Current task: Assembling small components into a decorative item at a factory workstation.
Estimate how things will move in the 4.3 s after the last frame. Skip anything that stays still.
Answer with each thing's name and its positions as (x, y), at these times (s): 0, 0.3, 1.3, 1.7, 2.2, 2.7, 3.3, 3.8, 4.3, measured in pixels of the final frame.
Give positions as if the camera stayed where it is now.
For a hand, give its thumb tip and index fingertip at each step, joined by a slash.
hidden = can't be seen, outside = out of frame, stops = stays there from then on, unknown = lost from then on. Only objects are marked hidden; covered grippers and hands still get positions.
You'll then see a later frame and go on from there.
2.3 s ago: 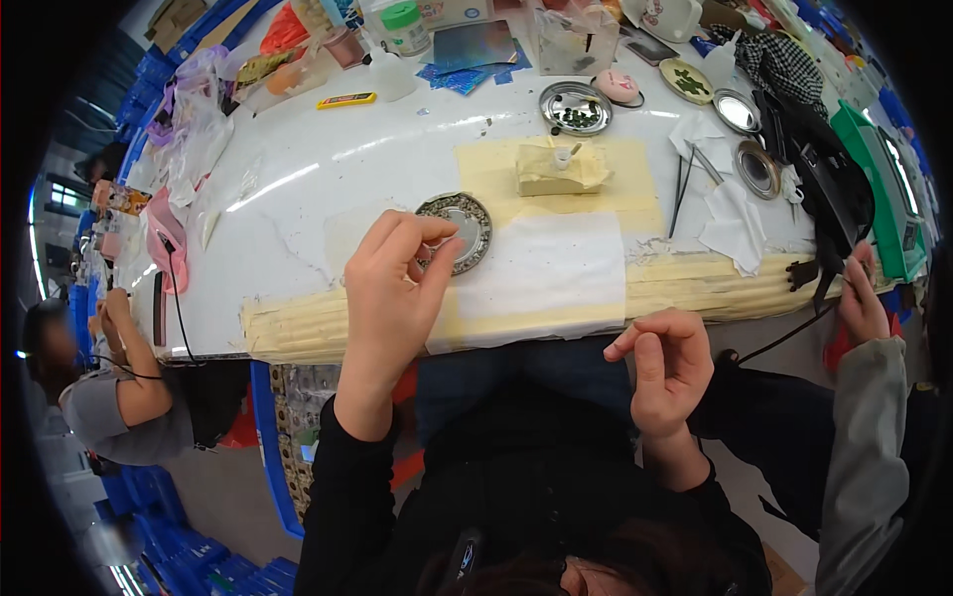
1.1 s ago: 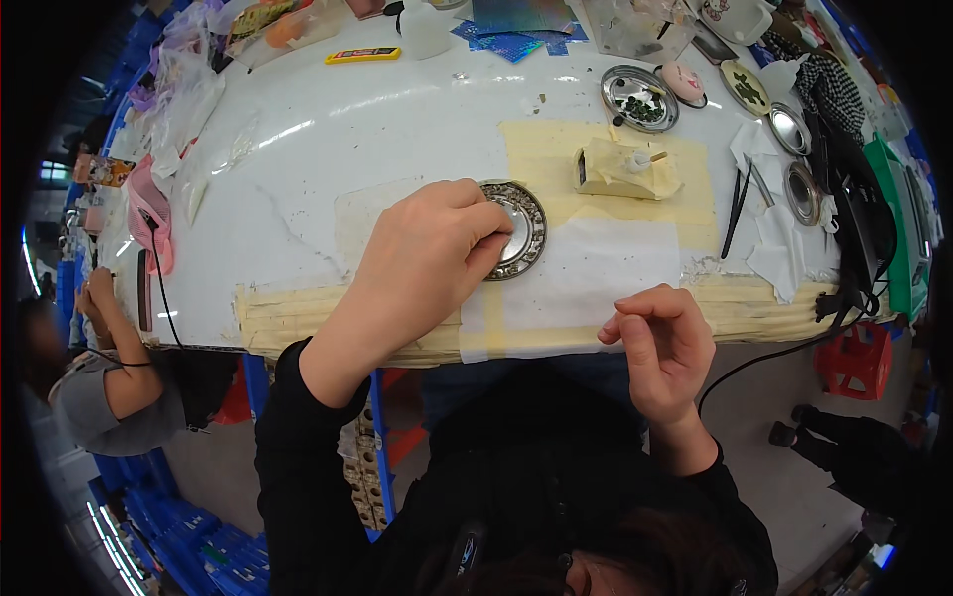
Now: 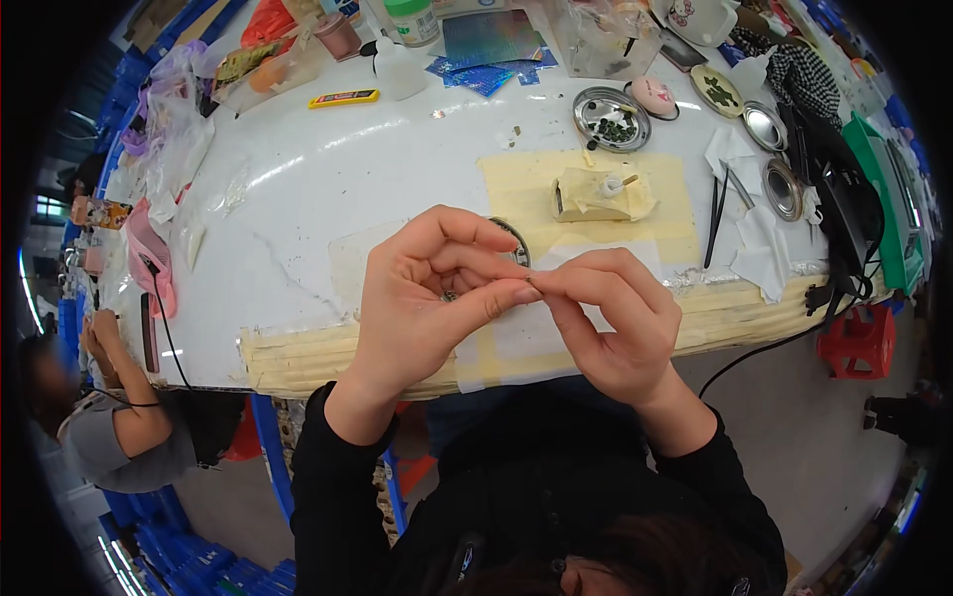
small metal jewelry piece: (530, 279) (522, 260) (539, 277) (536, 275) (577, 254) (557, 244) stops
thin glue applicator stick: (627, 180) (627, 180) (627, 180) (627, 180) (627, 180) (647, 203) (601, 240) stops
left hand: (520, 288)/(508, 238) (511, 274)/(512, 253) (519, 287)/(526, 265) (518, 283)/(521, 265) (546, 261)/(561, 245) (534, 250)/(546, 237) (540, 252)/(548, 241) stops

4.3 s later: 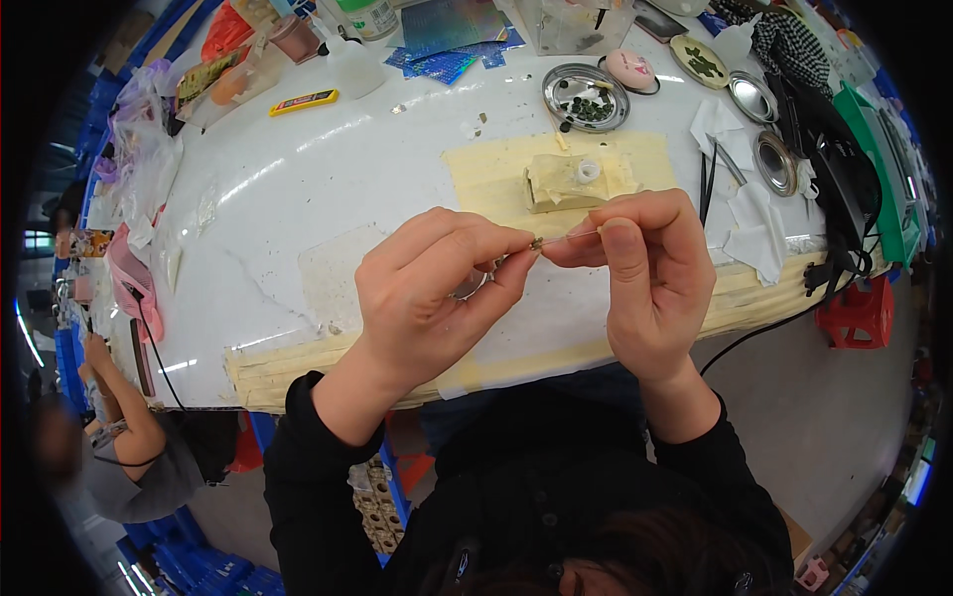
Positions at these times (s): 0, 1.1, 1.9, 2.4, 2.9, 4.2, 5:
small metal jewelry piece: (538, 241) (537, 242) (530, 243) (541, 251) (544, 247) (552, 269) (540, 249)
thin glue applicator stick: (575, 234) (571, 234) (605, 165) stops
left hand: (516, 253)/(520, 242) (514, 253)/(517, 239) (506, 256)/(509, 243) (512, 259)/(519, 243) (517, 255)/(524, 243) (524, 275)/(530, 257) (505, 265)/(515, 246)
right hand: (615, 227)/(601, 222) (602, 228)/(594, 224) (566, 240)/(563, 227) (541, 258)/(543, 250) (547, 254)/(543, 239) (557, 255)/(547, 257) (541, 253)/(547, 239)

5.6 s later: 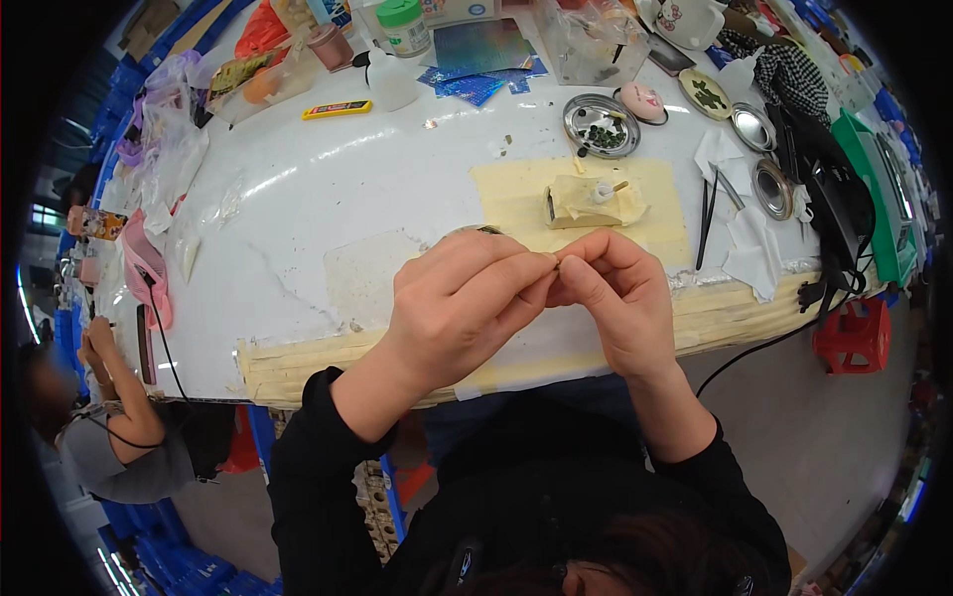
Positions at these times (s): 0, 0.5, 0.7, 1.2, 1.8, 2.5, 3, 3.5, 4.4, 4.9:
small metal jewelry piece: (557, 262) (564, 269) (562, 265) (567, 277) (555, 271) (566, 286) (561, 275) (549, 271) (566, 292) (549, 273)
left hand: (531, 270)/(541, 259) (537, 273)/(549, 261) (535, 272)/(550, 259) (536, 282)/(557, 272) (528, 275)/(546, 261) (539, 288)/(562, 272) (539, 275)/(557, 258) (527, 274)/(544, 255) (540, 288)/(559, 273) (528, 274)/(542, 261)
right hand: (573, 258)/(554, 261) (570, 262)/(561, 265) (568, 266)/(572, 267) (577, 264)/(559, 273) (563, 278)/(569, 268) (582, 272)/(555, 275) (580, 268)/(556, 268) (557, 278)/(560, 263) (580, 268)/(555, 273) (559, 286)/(563, 266)

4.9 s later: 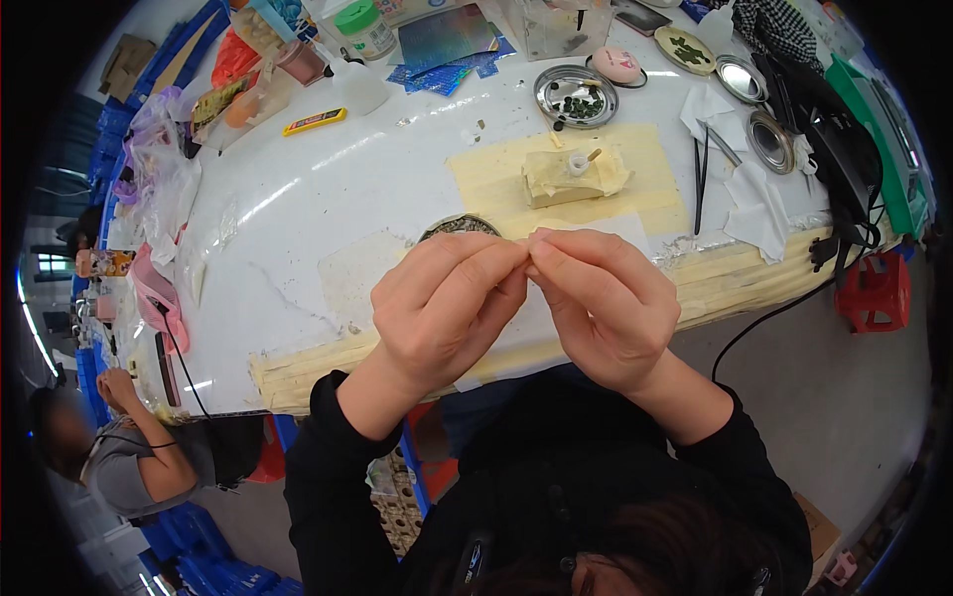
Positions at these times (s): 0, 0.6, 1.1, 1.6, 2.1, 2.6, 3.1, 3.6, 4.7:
left hand: (510, 258)/(517, 244) (514, 266)/(529, 252) (520, 263)/(528, 249) (518, 256)/(521, 240) (524, 254)/(533, 247) (528, 256)/(535, 261) (521, 247)/(530, 257) (519, 245)/(525, 253) (518, 257)/(526, 239)
right hand: (542, 267)/(540, 246) (554, 244)/(542, 253) (557, 239)/(537, 260) (546, 254)/(546, 238) (552, 258)/(547, 237) (555, 270)/(552, 251) (548, 264)/(548, 248) (550, 262)/(543, 252) (550, 252)/(555, 242)

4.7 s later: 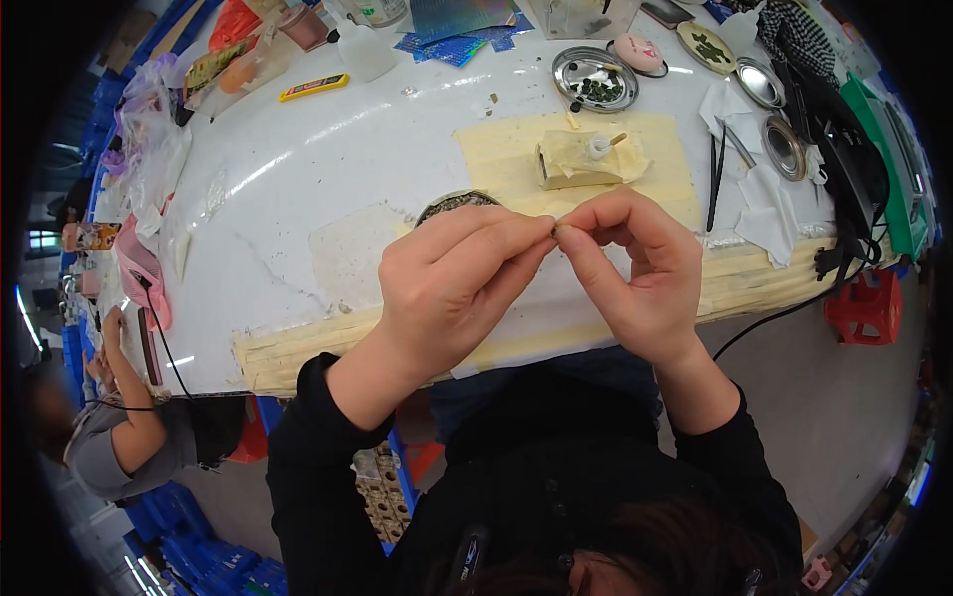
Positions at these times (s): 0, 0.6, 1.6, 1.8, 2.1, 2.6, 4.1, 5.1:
right hand: (564, 236)/(570, 226) (569, 239)/(563, 240) (571, 254)/(571, 242) (571, 236)/(582, 226) (564, 248)/(568, 238) (568, 242)/(566, 235) stops

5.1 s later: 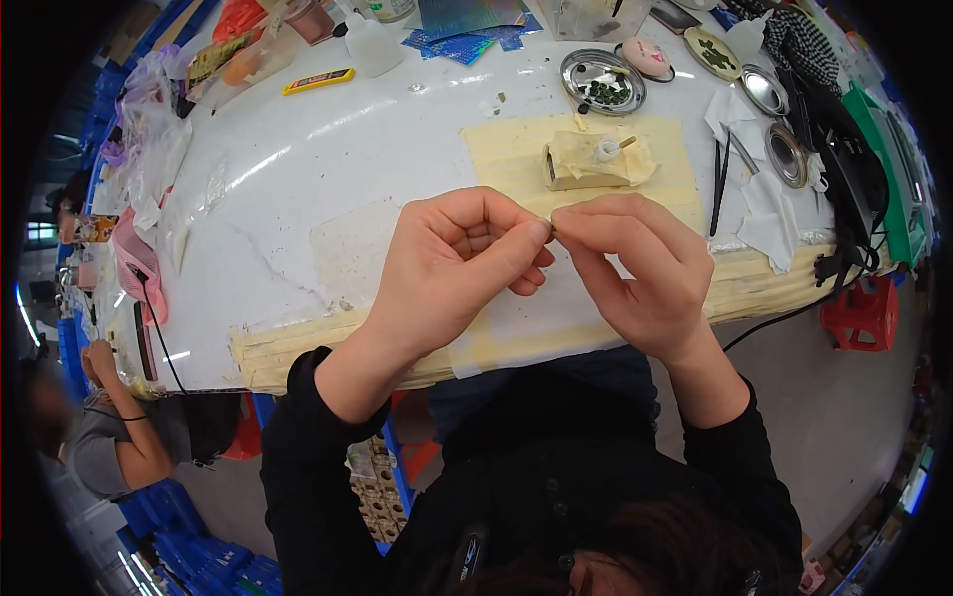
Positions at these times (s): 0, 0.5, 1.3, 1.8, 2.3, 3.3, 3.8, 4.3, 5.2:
small metal jewelry piece: (552, 228) (538, 227) (557, 229) (556, 223) (552, 224) (571, 236) (570, 243) (567, 251) (562, 247)
left hand: (536, 229)/(538, 237) (524, 223)/(529, 233) (539, 235)/(547, 228) (528, 209)/(542, 226) (530, 213)/(540, 229) (553, 252)/(559, 238) (547, 250)/(558, 237) (550, 267)/(549, 256) (545, 250)/(549, 251)
right hand: (573, 239)/(569, 218) (565, 247)/(554, 223) (569, 237)/(570, 216) (566, 234)/(577, 222) (563, 234)/(575, 222) (585, 248)/(592, 235) (585, 250)/(593, 238) (588, 256)/(588, 244) (576, 248)/(578, 234)

